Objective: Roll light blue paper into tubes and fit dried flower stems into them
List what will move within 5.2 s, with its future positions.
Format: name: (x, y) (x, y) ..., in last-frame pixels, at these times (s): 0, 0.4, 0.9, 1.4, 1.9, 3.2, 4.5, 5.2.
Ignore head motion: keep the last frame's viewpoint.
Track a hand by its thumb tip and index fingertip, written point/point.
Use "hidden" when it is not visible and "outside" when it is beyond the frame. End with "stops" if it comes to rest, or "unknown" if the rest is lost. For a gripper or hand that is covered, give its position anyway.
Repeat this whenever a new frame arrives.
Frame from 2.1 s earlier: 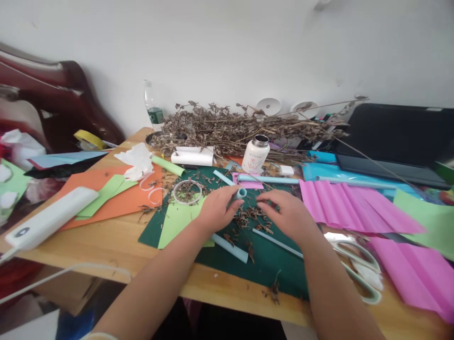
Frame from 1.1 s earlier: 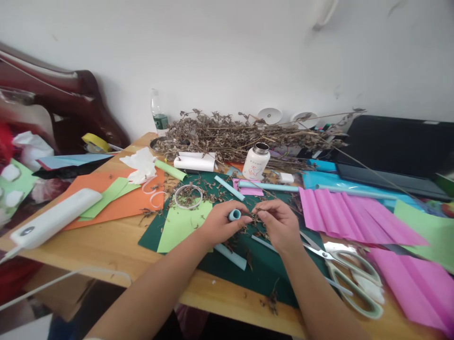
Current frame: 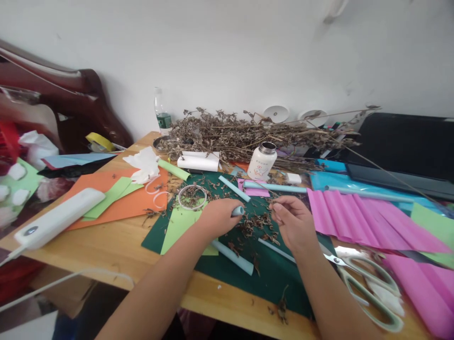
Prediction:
light blue paper tube: (237, 212) (247, 230) (245, 225) (245, 222) (244, 215) (248, 214) (249, 209) (252, 212)
small dried flower piece: (270, 207) (254, 224) (252, 224) hidden hidden hidden hidden hidden
left hand: (242, 213)/(243, 211) (251, 235)/(251, 233) (251, 229)/(249, 228) (250, 226)/(247, 223) (241, 221)/(244, 212) (242, 214)/(251, 211) (244, 212)/(251, 204) (247, 215)/(253, 207)
right hand: (274, 205)/(276, 203) (257, 222)/(258, 223) (258, 225)/(253, 226) (256, 225)/(248, 226) (261, 218)/(257, 206) (255, 219)/(253, 222) (302, 199)/(309, 196) (293, 191)/(298, 192)

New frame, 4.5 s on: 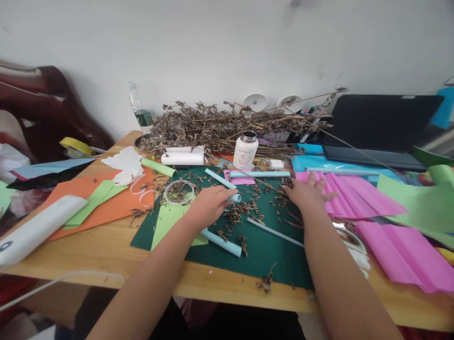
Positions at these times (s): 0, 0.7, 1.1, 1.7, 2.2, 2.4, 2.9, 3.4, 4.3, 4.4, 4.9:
thin dried flower stem: (275, 190) (275, 190) (270, 187) (250, 180) (243, 182) (242, 185) (246, 187) (243, 191) stops
left hand: (228, 201)/(235, 193) (231, 204)/(238, 196) (231, 204)/(238, 195) (237, 208)/(242, 194) (237, 207)/(238, 183) (237, 206)/(240, 191) (233, 203)/(237, 191) (233, 204)/(239, 195) (233, 205)/(237, 192) (232, 203)/(236, 192) (231, 202)/(234, 190)
right hand: (284, 184)/(290, 180) (276, 176)/(280, 178) (274, 177)/(272, 180) (249, 177)/(247, 174) (246, 186)/(239, 182) (244, 187)/(238, 184) (245, 190)/(243, 185) (245, 193)/(240, 193) (242, 194)/(241, 197) (242, 194)/(240, 199) (242, 195)/(239, 188)

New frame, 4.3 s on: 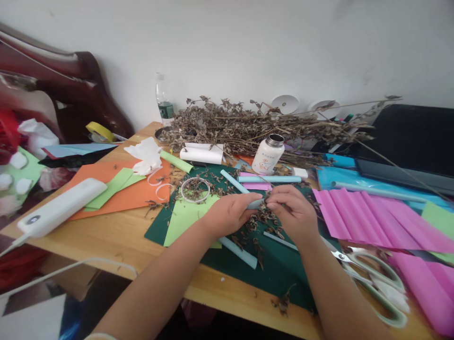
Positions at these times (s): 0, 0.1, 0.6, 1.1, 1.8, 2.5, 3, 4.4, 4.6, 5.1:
light blue paper tube: (253, 204) (253, 203) (250, 201) (251, 201) (253, 201) (253, 201) (254, 203) (249, 198) (235, 179) (236, 180)
left hand: (254, 211)/(260, 198) (254, 209)/(258, 197) (252, 207)/(255, 195) (252, 207)/(256, 193) (252, 209)/(257, 194) (253, 209)/(256, 194) (252, 209)/(257, 196) (248, 203)/(253, 194) (236, 185)/(239, 174) (236, 187)/(240, 172)
right hand: (267, 201)/(265, 204) (267, 202)/(263, 206) (265, 202)/(263, 194) (265, 204)/(260, 205) (275, 199)/(269, 197) (274, 206)/(264, 201) (275, 204)/(263, 202) (272, 201)/(259, 197) (280, 191)/(270, 190) (251, 221)/(253, 214)

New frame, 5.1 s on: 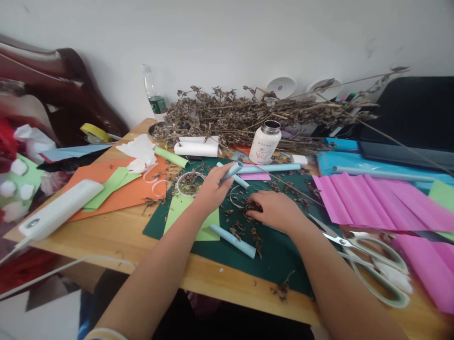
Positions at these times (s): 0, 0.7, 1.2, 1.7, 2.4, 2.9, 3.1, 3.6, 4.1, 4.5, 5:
light blue paper tube: (231, 172) (238, 174) (237, 173) (247, 192) (251, 193) (249, 187) (248, 186) (247, 189) (243, 189) (249, 193) (249, 190)
clump of dried flower bits: (252, 206) (257, 199) (269, 186) (284, 177) (283, 176) (274, 174) (271, 173) (270, 177) (265, 177) (274, 181) (273, 185)
curled white strip: (236, 195) (236, 195) (251, 186) (251, 201) stops
left hand: (231, 179)/(235, 163) (233, 181)/(235, 175) (233, 180)/(235, 176) (242, 195)/(244, 195) (246, 195)/(247, 196) (245, 191)/(247, 192) (243, 190)/(246, 190) (243, 193)/(245, 193) (240, 192)/(242, 191) (244, 196)/(244, 197) (243, 193)/(245, 194)
right hand: (249, 212)/(251, 205) (253, 202)/(251, 202) (266, 183)/(267, 182) (289, 171)/(292, 174) (287, 172)/(290, 173) (274, 179)/(274, 177) (277, 183)/(269, 178) (271, 186)/(274, 183) (268, 193)/(259, 188) (274, 184)/(277, 167) (275, 188)/(271, 185)

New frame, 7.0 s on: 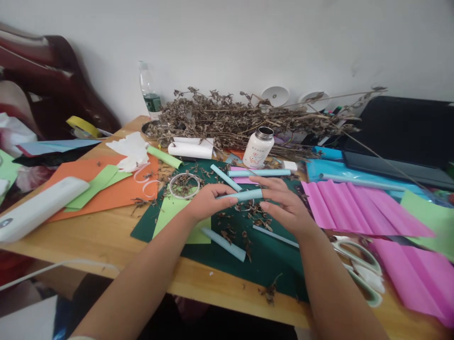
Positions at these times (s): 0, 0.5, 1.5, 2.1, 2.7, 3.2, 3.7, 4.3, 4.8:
light blue paper tube: (243, 195) (231, 179) (232, 180) (234, 181) (243, 191) (244, 195) (242, 190) (241, 189) (234, 183)
dried flower sprig with leaves: hidden (259, 205) (264, 193) (281, 182) (274, 186) (281, 185) (275, 184) (279, 182) (266, 183)
curled white strip: (244, 204) (244, 204) (255, 192) (264, 187) hidden hidden hidden hidden hidden
left hand: (238, 200)/(238, 201) (226, 185)/(226, 188) (224, 180)/(219, 181) (226, 182)/(221, 183) (234, 188)/(228, 190) (235, 191)/(230, 192) (233, 187)/(229, 188) (233, 187)/(227, 188) (224, 182)/(220, 184)
right hand: (261, 202)/(250, 200) (262, 197)/(263, 196) (265, 195)/(263, 196) (282, 183)/(279, 182) (275, 183)/(279, 178) (286, 180)/(293, 176) (278, 181)/(285, 179) (284, 176)/(291, 177) (268, 182)/(272, 179)

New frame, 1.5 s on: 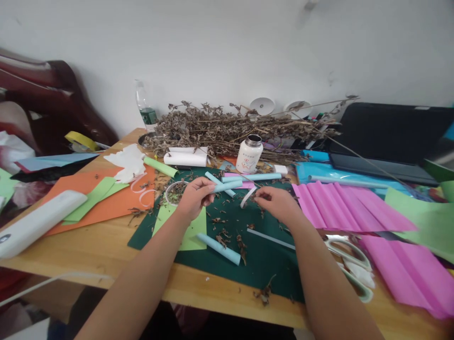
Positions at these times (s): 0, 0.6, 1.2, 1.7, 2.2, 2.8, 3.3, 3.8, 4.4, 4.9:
light blue paper tube: (224, 186) (226, 187) (235, 196) (236, 199) (234, 195) (233, 194) (226, 188) (229, 194) (228, 192) (226, 192)
dried flower sprig with leaves: (255, 197) (271, 186) (263, 189) (268, 188) (262, 188) (267, 186) (255, 187) (252, 189) (250, 188) (246, 188)
curled white strip: (248, 196) (256, 192) hidden hidden hidden hidden hidden hidden hidden hidden
left hand: (216, 186)/(212, 188) (219, 188)/(214, 190) (226, 194)/(221, 196) (227, 196)/(223, 197) (225, 192)/(221, 194) (225, 193)/(220, 194) (217, 188)/(213, 190) (219, 191)/(216, 193) (219, 191)/(215, 193) (218, 191)/(211, 193)
right hand: (257, 199)/(256, 200) (272, 186)/(270, 185) (263, 187)/(267, 182) (273, 183)/(279, 180) (266, 185)/(272, 182) (271, 180)/(278, 181) (258, 186)/(261, 183) (251, 191)/(250, 186) (252, 192)/(252, 185) (246, 197)/(242, 193)

